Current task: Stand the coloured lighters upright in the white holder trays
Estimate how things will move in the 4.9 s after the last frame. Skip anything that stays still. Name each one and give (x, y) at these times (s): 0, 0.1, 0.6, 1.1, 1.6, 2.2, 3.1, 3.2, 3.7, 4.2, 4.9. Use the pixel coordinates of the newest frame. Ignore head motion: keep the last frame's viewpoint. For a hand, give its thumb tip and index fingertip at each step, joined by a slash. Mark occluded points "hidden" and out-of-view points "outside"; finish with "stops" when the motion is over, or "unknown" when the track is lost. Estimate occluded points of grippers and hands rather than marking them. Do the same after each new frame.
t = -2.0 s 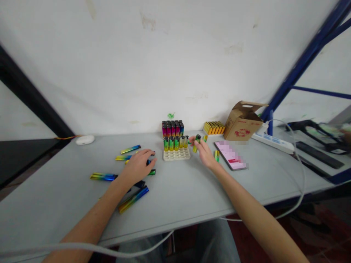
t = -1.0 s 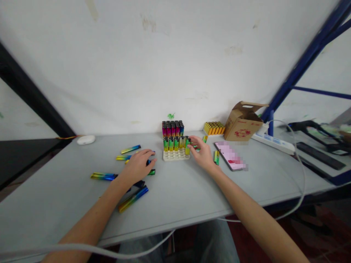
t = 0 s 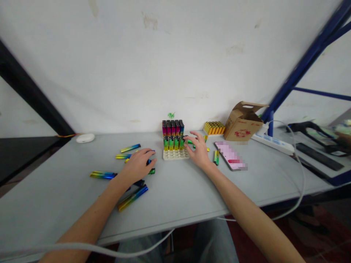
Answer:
green and yellow lighter: hidden hidden hidden (197, 148) (198, 147) (200, 140) (195, 142) (195, 142) (195, 143) (201, 144) (200, 145)
right hand: (187, 145)/(184, 139) (187, 146)/(183, 138) (190, 147)/(186, 138) (199, 150)/(194, 147) (194, 148)/(194, 148) (198, 137)/(194, 138) (196, 138)/(193, 140) (196, 138)/(194, 140) (195, 139)/(192, 138) (204, 134)/(202, 145) (201, 135)/(201, 146)

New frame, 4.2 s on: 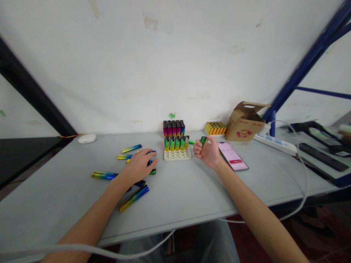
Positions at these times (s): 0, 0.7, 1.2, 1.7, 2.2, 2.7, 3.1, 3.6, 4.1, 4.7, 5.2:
green and yellow lighter: (202, 144) (201, 145) (201, 145) (200, 145) (198, 145) (199, 143) (196, 142) (195, 141) (190, 144) stops
right hand: (205, 134)/(203, 145) (202, 135)/(202, 146) (201, 137)/(201, 146) (200, 136)/(199, 147) (194, 145)/(192, 141) (198, 142)/(196, 139) (193, 140)/(192, 140) (196, 138)/(200, 134) (192, 144)/(194, 139) (191, 145)/(193, 140) (192, 147)/(189, 137)

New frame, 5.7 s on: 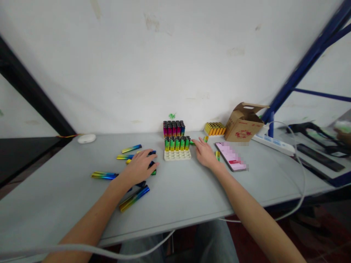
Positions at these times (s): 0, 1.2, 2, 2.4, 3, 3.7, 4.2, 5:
green and yellow lighter: (194, 143) (198, 144) (200, 141) (200, 143) (198, 141) (200, 142) (204, 145) (206, 145)
right hand: (198, 148)/(193, 141) (199, 144)/(197, 139) (195, 140)/(194, 140) (195, 141)/(194, 143) (196, 142)/(192, 138) (199, 137)/(198, 140) (205, 133)/(203, 148) (205, 134)/(206, 147)

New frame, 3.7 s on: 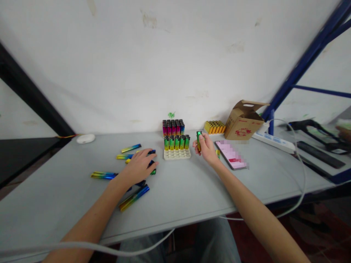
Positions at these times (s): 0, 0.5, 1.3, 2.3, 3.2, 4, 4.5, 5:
green and yellow lighter: (199, 141) (202, 144) (204, 144) (202, 144) (197, 144) (205, 136) (198, 139) (191, 143)
right hand: (199, 135)/(197, 138) (204, 131)/(202, 146) (204, 133)/(205, 146) (201, 136)/(202, 146) (201, 138)/(193, 140) (203, 132)/(200, 131) (197, 137)/(200, 130) (191, 143)/(195, 137)

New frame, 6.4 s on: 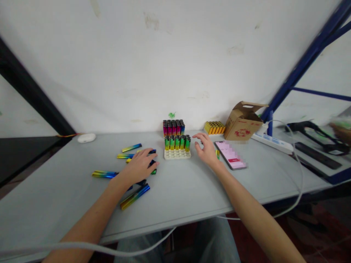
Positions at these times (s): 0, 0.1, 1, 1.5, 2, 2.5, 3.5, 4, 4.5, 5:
green and yellow lighter: hidden hidden (199, 146) (198, 144) (199, 141) (202, 139) (199, 142) (199, 143) (199, 142) (200, 146)
right hand: (198, 144)/(193, 138) (200, 144)/(196, 136) (198, 148)/(198, 145) (198, 146)/(197, 143) (196, 141)/(198, 140) (200, 136)/(206, 137) (199, 138)/(196, 139) (199, 139)/(195, 141) (197, 140)/(193, 142) (200, 135)/(202, 148)

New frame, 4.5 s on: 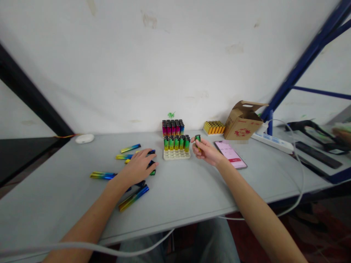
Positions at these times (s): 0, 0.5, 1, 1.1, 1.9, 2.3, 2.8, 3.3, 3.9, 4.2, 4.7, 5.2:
green and yellow lighter: (198, 142) (200, 146) (199, 145) (199, 145) (197, 146) (197, 145) (197, 144) (196, 142) (190, 143) (186, 143) stops
right hand: (196, 140)/(192, 142) (199, 135)/(201, 148) (197, 137)/(200, 149) (197, 138)/(199, 148) (196, 140)/(197, 150) (199, 135)/(195, 148) (200, 141)/(193, 142) (196, 137)/(189, 139) (193, 142)/(191, 133) (189, 145)/(189, 138) (185, 148)/(182, 143) (185, 144)/(183, 140)

